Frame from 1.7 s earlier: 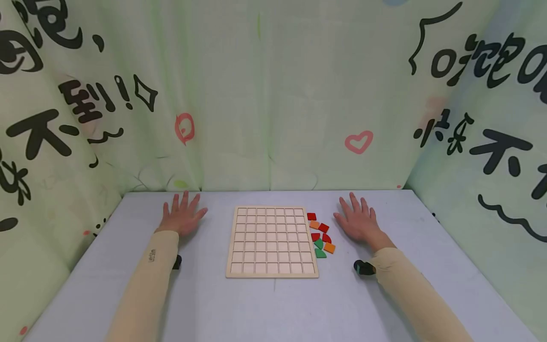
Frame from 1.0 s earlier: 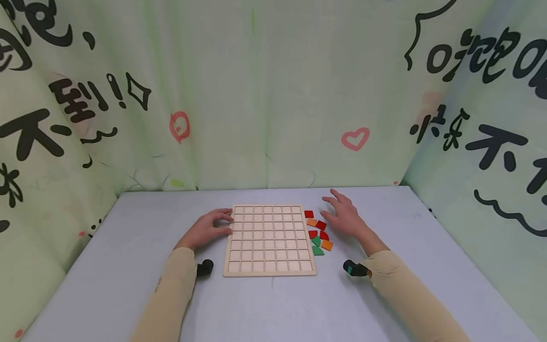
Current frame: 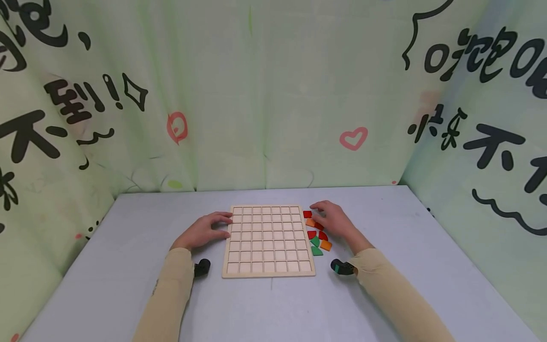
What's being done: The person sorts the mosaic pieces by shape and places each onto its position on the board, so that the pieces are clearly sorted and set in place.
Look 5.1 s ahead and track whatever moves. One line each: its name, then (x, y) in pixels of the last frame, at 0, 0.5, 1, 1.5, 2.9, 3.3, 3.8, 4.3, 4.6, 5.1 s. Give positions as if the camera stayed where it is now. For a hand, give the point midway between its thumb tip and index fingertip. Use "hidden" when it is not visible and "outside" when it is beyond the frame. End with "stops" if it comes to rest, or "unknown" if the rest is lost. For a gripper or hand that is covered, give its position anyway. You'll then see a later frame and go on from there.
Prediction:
red square tile: (308, 214) (307, 214) (311, 212) (310, 212) (284, 213) (267, 220) (257, 226) stops
right hand: (318, 211) (316, 212) (318, 210) (317, 211) (289, 211) (272, 219) (263, 224) stops

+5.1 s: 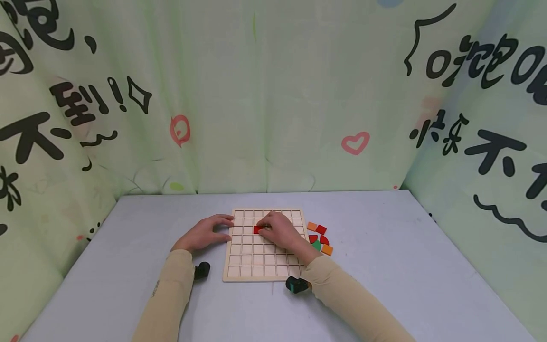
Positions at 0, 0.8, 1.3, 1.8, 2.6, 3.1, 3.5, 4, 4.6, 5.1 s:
right hand: (266, 226) (266, 227) (267, 226) (279, 220) (322, 222) (333, 232) (337, 244) (335, 249) stops

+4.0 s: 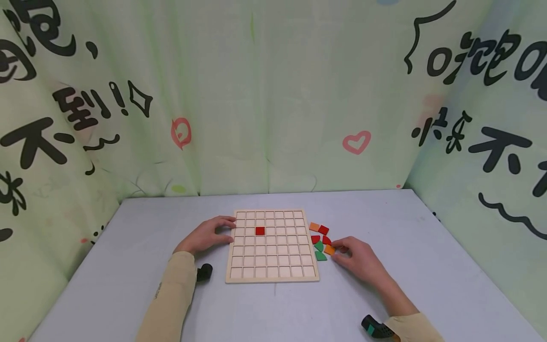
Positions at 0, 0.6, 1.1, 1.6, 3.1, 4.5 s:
yellow-orange square tile: (329, 250) (330, 250) (332, 249) (332, 250) (295, 229) (272, 231)
right hand: (338, 249) (337, 249) (338, 249) (338, 248) (301, 228) (278, 229)

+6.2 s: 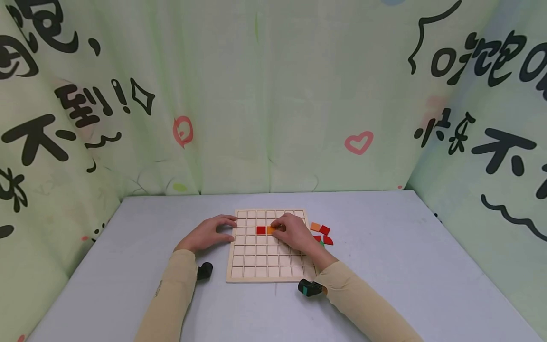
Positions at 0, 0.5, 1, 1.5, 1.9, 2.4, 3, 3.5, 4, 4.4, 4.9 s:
right hand: (279, 228) (279, 228) (279, 228) (279, 227) (286, 220) (309, 212) (327, 217) (323, 222) stops

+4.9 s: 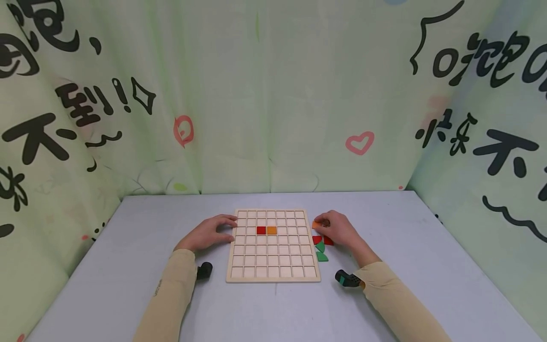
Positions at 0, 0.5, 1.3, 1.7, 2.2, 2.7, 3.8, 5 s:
orange square tile: (316, 225) (317, 221) (311, 219) (306, 220) (298, 225) (288, 228) (282, 230) (282, 230)
right hand: (322, 223) (323, 219) (318, 217) (312, 218) (304, 222) (294, 225) stops

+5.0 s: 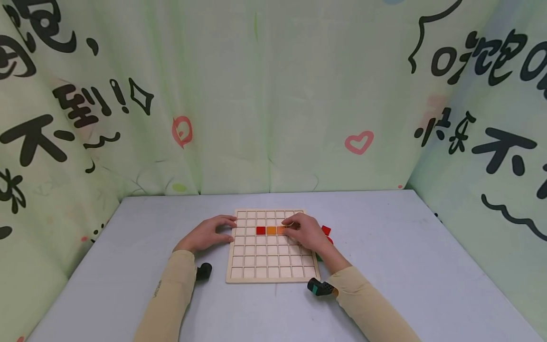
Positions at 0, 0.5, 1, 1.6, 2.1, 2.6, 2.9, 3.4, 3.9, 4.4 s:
red square tile: (326, 230) (326, 230) (326, 230) (326, 230) (325, 230) (327, 227) (327, 228) (328, 228) (326, 223) (318, 222)
right hand: (290, 226) (307, 223) (331, 225) (335, 228) (334, 228) (336, 226) (335, 227) (334, 227) (331, 222) (323, 220)

